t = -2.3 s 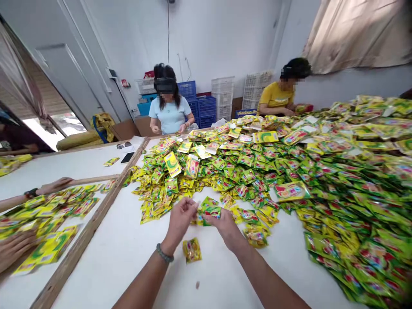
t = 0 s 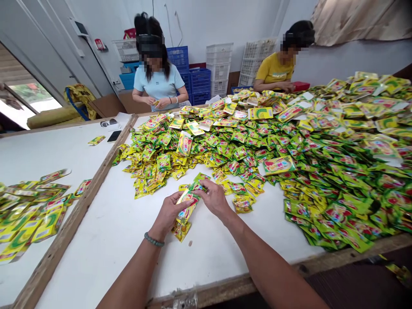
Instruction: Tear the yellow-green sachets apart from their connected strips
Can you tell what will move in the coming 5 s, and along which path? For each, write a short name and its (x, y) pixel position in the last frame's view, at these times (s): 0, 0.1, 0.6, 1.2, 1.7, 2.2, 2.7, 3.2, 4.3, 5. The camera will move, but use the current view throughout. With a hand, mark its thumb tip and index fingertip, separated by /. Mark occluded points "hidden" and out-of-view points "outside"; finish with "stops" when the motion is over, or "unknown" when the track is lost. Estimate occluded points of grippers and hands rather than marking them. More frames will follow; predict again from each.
yellow-green carton pack: (187, 204) (186, 205) (186, 210) (60, 203) stops
small yellow sachet: (183, 188) (183, 188) (183, 188) (183, 188) (184, 190) (184, 201) (180, 194) (200, 182) hidden hidden
green sachet: hidden (202, 179) (202, 179) (198, 185) (203, 185) (193, 190) (185, 191) (207, 181) (205, 189) (198, 185)
yellow-green carton pack: (185, 143) (185, 143) (185, 143) (185, 143) (185, 143) (185, 143) (185, 143) (185, 143) (191, 203) (189, 200)
left hand: (192, 202)/(192, 194) (192, 202)/(191, 192) (192, 202)/(191, 196) (123, 192)/(117, 182) (185, 189)/(184, 185) (185, 192)/(182, 196) (185, 188)/(182, 189) (187, 151)/(180, 155) (196, 202)/(197, 196) (194, 197)/(194, 190)
right hand: (195, 188)/(198, 190) (195, 188)/(196, 192) (189, 194)/(186, 186) (202, 190)/(196, 184) (201, 185)/(201, 181) (194, 189)/(196, 190) (190, 189)/(191, 192) (203, 179)/(204, 183) (202, 188)/(207, 192) (201, 185)/(200, 182)

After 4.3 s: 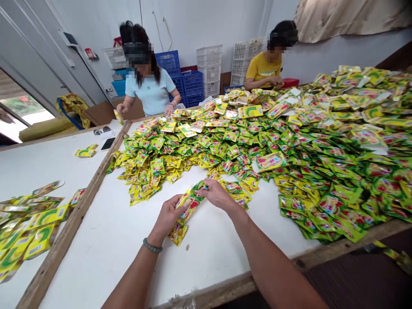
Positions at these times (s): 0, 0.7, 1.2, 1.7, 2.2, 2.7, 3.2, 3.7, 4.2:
yellow sachet: (178, 233) (178, 233) (178, 233) (178, 233) (191, 215) (182, 205) (182, 210) (190, 195) (190, 188)
green sachet: (199, 191) (191, 187) hidden hidden hidden hidden hidden hidden hidden
yellow-green carton pack: (187, 206) (185, 203) (180, 210) (127, 212) (52, 215) stops
green sachet: hidden hidden hidden hidden (209, 202) (194, 198) (189, 203) (195, 193) (196, 194)
left hand: (190, 204)/(192, 199) (188, 200)/(188, 193) (184, 199)/(185, 195) (92, 203)/(82, 205) (191, 216)/(183, 212) (189, 207)/(184, 201) (187, 203)/(182, 208) (163, 156)/(156, 154) unknown
right hand: (196, 190)/(202, 194) (195, 187)/(194, 184) (185, 198)/(182, 189) (230, 179)/(231, 176) (209, 203)/(209, 195) (194, 195)/(194, 193) (189, 201)/(187, 195) (194, 190)/(194, 193) (197, 192)/(193, 191)

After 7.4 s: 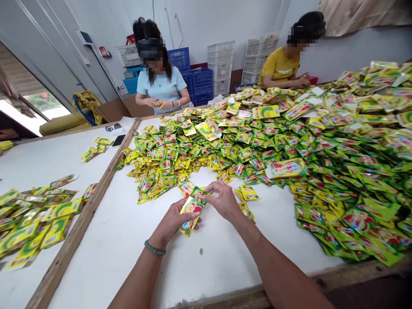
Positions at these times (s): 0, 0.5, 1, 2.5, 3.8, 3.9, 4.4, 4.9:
yellow-green carton pack: (191, 215) (191, 218) (69, 209) (69, 209) (69, 209) (69, 209) (69, 209) hidden
yellow-green carton pack: (187, 188) (187, 188) (187, 188) (187, 188) (194, 208) (194, 209) (188, 211) (187, 212)
small yellow sachet: hidden (203, 192) (203, 192) (197, 195) (221, 214) (223, 209) (206, 209) (204, 204)
green sachet: hidden hidden hidden (172, 202) (219, 212) (222, 208) (204, 207) (202, 205)
left hand: (199, 214)/(199, 205) (199, 210)/(201, 207) (123, 189)/(113, 189) (168, 200)/(165, 200) (195, 220)/(191, 202) (192, 219)/(188, 204) (191, 217)/(186, 201) (193, 222)/(189, 204)
right hand: (200, 196)/(203, 195) (192, 200)/(193, 208) (202, 169)/(198, 170) (198, 190)/(203, 184) (223, 210)/(226, 207) (225, 206)/(228, 201) (204, 204)/(212, 205) (203, 200)/(205, 199)

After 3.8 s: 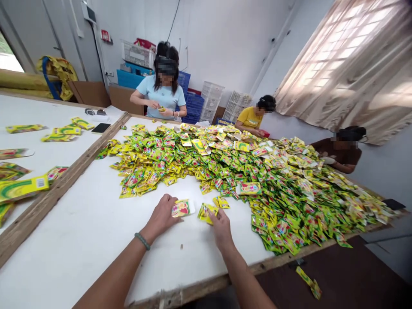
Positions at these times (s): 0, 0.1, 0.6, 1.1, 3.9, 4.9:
small yellow sachet: (207, 213) (211, 209) (199, 206) (200, 201) hidden hidden
green sachet: (205, 213) (208, 209) (196, 206) (195, 203) hidden hidden
yellow-green carton pack: hidden hidden hidden hidden (226, 190) (185, 218)
right hand: (209, 211)/(210, 210) (212, 207)/(213, 205) (197, 202)/(201, 205) (197, 199)/(198, 199) (234, 200)/(233, 193) (206, 199)/(211, 200)

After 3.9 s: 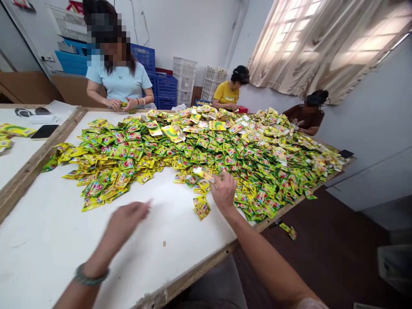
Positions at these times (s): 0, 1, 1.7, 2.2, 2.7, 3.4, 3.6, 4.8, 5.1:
yellow-green carton pack: (203, 174) (163, 214) (162, 219) (169, 225) (168, 225) (170, 225) (171, 222) hidden hidden
green sachet: hidden (187, 191) (174, 201) (181, 206) (179, 206) hidden hidden hidden hidden
yellow sachet: (202, 207) (202, 207) (202, 207) (202, 207) (203, 212) (179, 208) hidden hidden hidden
right hand: (212, 183)/(211, 176) (185, 188)/(191, 188) (178, 204)/(182, 204) (198, 196)/(198, 201) (202, 213)/(208, 208) (181, 205)/(182, 209) (183, 204)/(181, 203) (214, 195)/(219, 185) (215, 191)/(218, 195)

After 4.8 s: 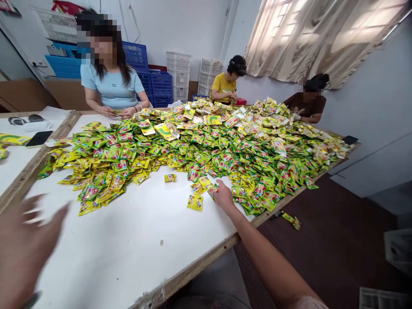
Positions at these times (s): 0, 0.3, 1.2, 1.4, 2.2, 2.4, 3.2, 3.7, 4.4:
green sachet: (213, 189) (215, 192) (196, 185) (183, 189) (199, 175) (202, 172) (196, 177) (191, 181) (189, 188)
yellow sachet: (195, 203) (195, 203) (184, 196) (177, 196) (188, 183) (191, 181) hidden hidden hidden
yellow-green carton pack: (166, 130) (166, 130) (166, 130) (166, 130) (167, 128) (175, 128) (175, 195) (170, 199) (173, 205)
left hand: (108, 200)/(102, 196) (190, 192)/(183, 194) (187, 194)/(181, 192) (180, 191)/(177, 194) (164, 132)/(169, 129) (178, 137)/(177, 136) (181, 192)/(176, 192) (172, 186)/(178, 187) (178, 202)/(179, 195)
right hand: (212, 190)/(216, 181) (212, 187)/(216, 190) (192, 185)/(193, 180) (182, 189)/(182, 182) (196, 173)/(194, 173) (198, 171)/(196, 171) (193, 175)/(192, 173) (187, 181)/(184, 179) (186, 189)/(183, 187)

